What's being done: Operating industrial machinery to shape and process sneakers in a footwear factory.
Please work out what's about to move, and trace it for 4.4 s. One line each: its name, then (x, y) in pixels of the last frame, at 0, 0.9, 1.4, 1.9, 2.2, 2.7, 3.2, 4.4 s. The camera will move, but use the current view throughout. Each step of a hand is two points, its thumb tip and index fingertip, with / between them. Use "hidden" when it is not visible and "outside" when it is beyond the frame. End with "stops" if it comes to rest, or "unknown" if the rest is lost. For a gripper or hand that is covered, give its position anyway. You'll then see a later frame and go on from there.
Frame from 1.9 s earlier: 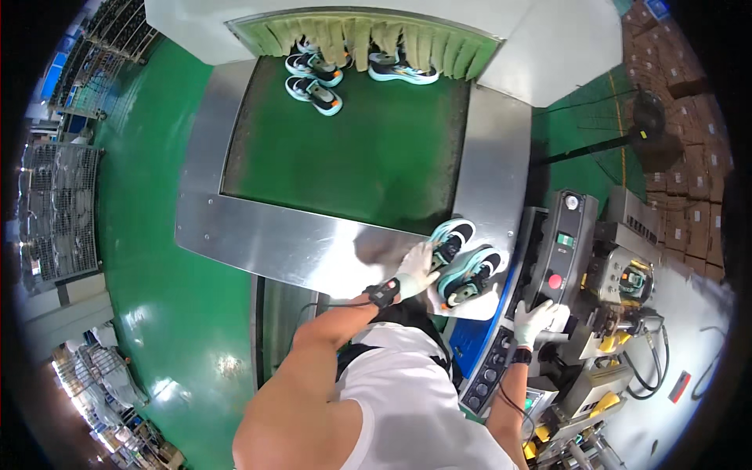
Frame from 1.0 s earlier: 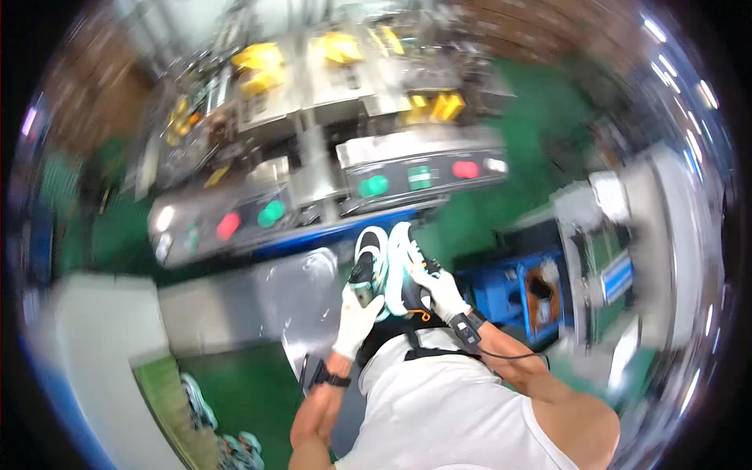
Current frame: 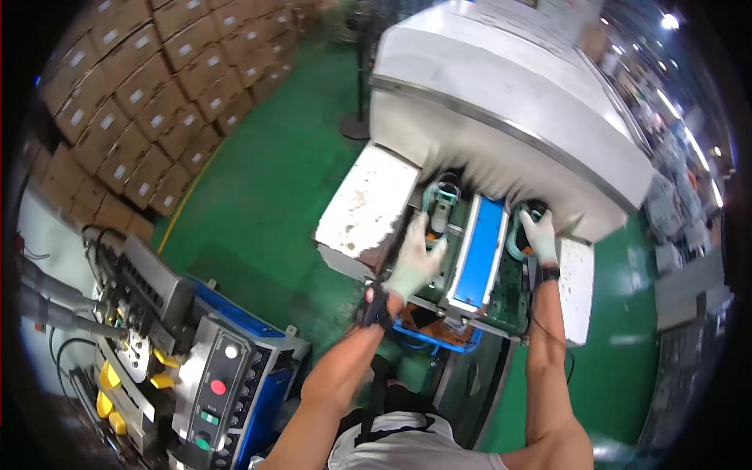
black and turquoise sneaker: (441, 206) hidden hidden hidden (459, 166) (459, 166) (459, 166) hidden
black and turquoise sneaker: (526, 227) hidden hidden hidden (439, 420) hidden hidden hidden
black and turquoise sneaker: hidden hidden hidden hidden (118, 381) (156, 323) (163, 390) outside
black and turquoise sneaker: outside outside outside outside (223, 463) (238, 388) (157, 348) (141, 288)
left hand: (439, 245)/(420, 216) outside outside outside (176, 441)/(155, 430) (175, 322)/(160, 322) (170, 417)/(165, 407) outside
right hand: (521, 213)/(536, 210) (281, 442)/(293, 438) outside outside (248, 454)/(242, 437) (277, 394)/(280, 370) (175, 339)/(178, 331) (250, 402)/(224, 383)

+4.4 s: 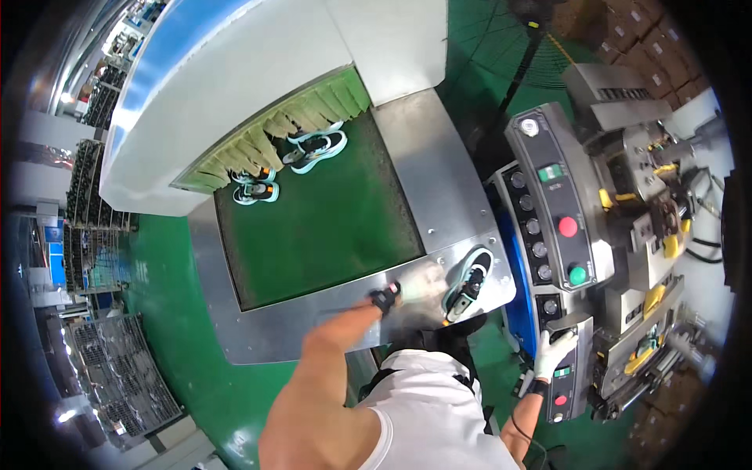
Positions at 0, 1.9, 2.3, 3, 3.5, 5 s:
black and turquoise sneaker: hidden (673, 186) (673, 186) (620, 161) (596, 196) (431, 266)
black and turquoise sneaker: (317, 150) (576, 325) (577, 320) (579, 345) (628, 192) (631, 159)
left hand: (439, 280)/(436, 264) (585, 287)/(592, 274) (624, 179)/(625, 150) (604, 138)/(596, 136) (524, 180)/(524, 164) (447, 289)/(435, 262)
right hand: (542, 332)/(570, 329) (592, 376)/(597, 345) (595, 373)/(596, 341) (591, 387)/(590, 358) (656, 202)/(646, 188) (495, 280)/(512, 267)

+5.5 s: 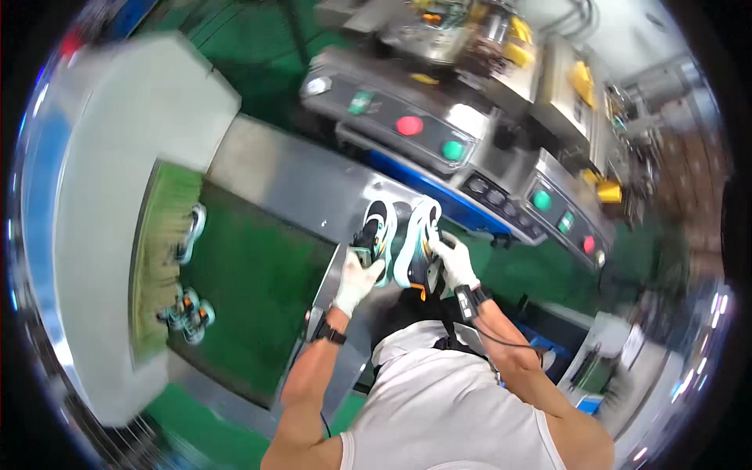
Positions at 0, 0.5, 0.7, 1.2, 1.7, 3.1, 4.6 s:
black and turquoise sneaker: (418, 244) (555, 376) (563, 417) (569, 411) hidden (622, 427) hidden
black and turquoise sneaker: (376, 239) (566, 354) (588, 378) (598, 367) hidden (643, 384) hidden
black and turquoise sneaker: (608, 117) (608, 117) (608, 117) (608, 117) (608, 117) (608, 117) (438, 242)
black and turquoise sneaker: (199, 321) (199, 321) (199, 321) (199, 321) (199, 321) (472, 250) (572, 120)
left hand: (381, 264)/(365, 247) (526, 349)/(531, 329) (570, 376)/(584, 360) (588, 374)/(601, 360) (319, 264)/(316, 262) (505, 240)/(516, 214) (401, 261)/(392, 241)
right hand: (432, 242)/(433, 233) (549, 383)/(548, 375) (562, 426)/(559, 427) (583, 413)/(578, 420) (494, 287)/(482, 286) (475, 260)/(472, 241) (557, 123)/(562, 129)

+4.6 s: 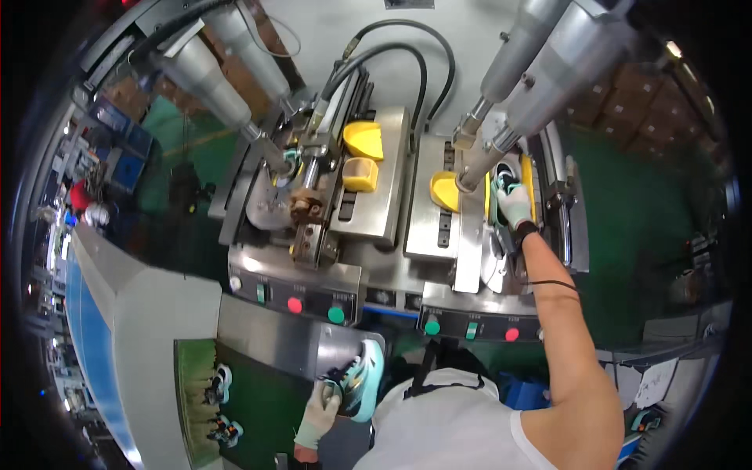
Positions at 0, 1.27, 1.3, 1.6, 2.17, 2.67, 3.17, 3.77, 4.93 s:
black and turquoise sneaker: (357, 381) (338, 371) stops
black and turquoise sneaker: (286, 164) (286, 164) (286, 164) (286, 164) (286, 164) (286, 164) (286, 164) (300, 167) (308, 378)
black and turquoise sneaker: (506, 188) hidden hidden hidden (531, 173) (531, 173) (531, 173) (531, 173) hidden
black and turquoise sneaker: (221, 384) (220, 378) (221, 378) (269, 391) (341, 378) (428, 289) (413, 284) (419, 281) (353, 145)
left hand: (337, 394)/(332, 380) (226, 380)/(217, 373) (227, 380)/(219, 374) (277, 395)/(267, 392) (322, 375)/(321, 349) (299, 300)/(285, 275) (290, 189)/(265, 170) (299, 171)/(294, 169) (339, 389)/(318, 384)
right hand: (504, 190)/(514, 190) (467, 358)/(482, 345) (466, 362)/(481, 349) (423, 378)/(435, 368) (360, 370)/(350, 362) (460, 319)/(436, 286) (450, 310)/(429, 285) (442, 313)/(439, 281) (347, 140)/(348, 144)

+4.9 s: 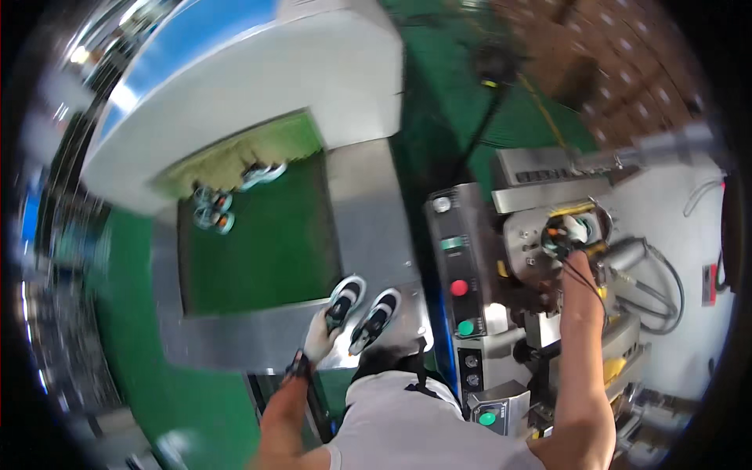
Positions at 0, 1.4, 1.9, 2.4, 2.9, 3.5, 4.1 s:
black and turquoise sneaker: (375, 321) (392, 377) outside outside hidden hidden hidden
black and turquoise sneaker: (342, 304) (386, 348) outside outside outside stops
black and turquoise sneaker: (569, 231) (566, 216) stops
black and turquoise sneaker: (214, 219) (214, 219) (214, 219) (214, 219) (214, 219) (198, 237) (303, 333)
left hand: (339, 331)/(331, 307) (359, 363)/(370, 336) outside outside (377, 357)/(378, 356) (201, 232)/(189, 222) (315, 344)/(322, 335)
right hand: (566, 218)/(562, 219) (390, 385)/(391, 380) outside outside (420, 454)/(419, 443) (388, 381)/(376, 377) (312, 362)/(334, 338)

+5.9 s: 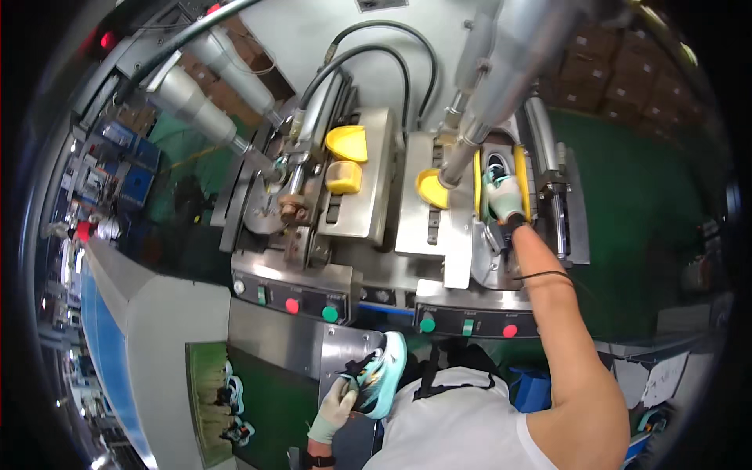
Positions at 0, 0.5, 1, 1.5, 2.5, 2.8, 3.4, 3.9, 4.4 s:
black and turquoise sneaker: (378, 375) (333, 363) (341, 366) stops
black and turquoise sneaker: (277, 172) (277, 172) (277, 172) (277, 172) (277, 172) (277, 172) (295, 176) (299, 183) (262, 314)
black and turquoise sneaker: (498, 179) (516, 165) stops
black and turquoise sneaker: (233, 391) (233, 391) (233, 391) (256, 386) (430, 291) (425, 276) (410, 291) (392, 271) (295, 192)
left hand: (352, 391)/(352, 380) (351, 370)/(337, 364) (265, 377)/(261, 373) (260, 391)/(254, 388) (347, 328)/(345, 308) (314, 297)/(307, 277) (287, 187)/(273, 178) (284, 186)/(289, 194) (263, 336)/(259, 325)
right hand: (488, 183)/(503, 183) (458, 224)/(474, 194) (448, 313)/(465, 286) (447, 368)/(462, 355) (462, 310)/(452, 295) (467, 296)/(435, 274) (439, 317)/(427, 290) (412, 295)/(416, 265) (302, 175)/(303, 178)

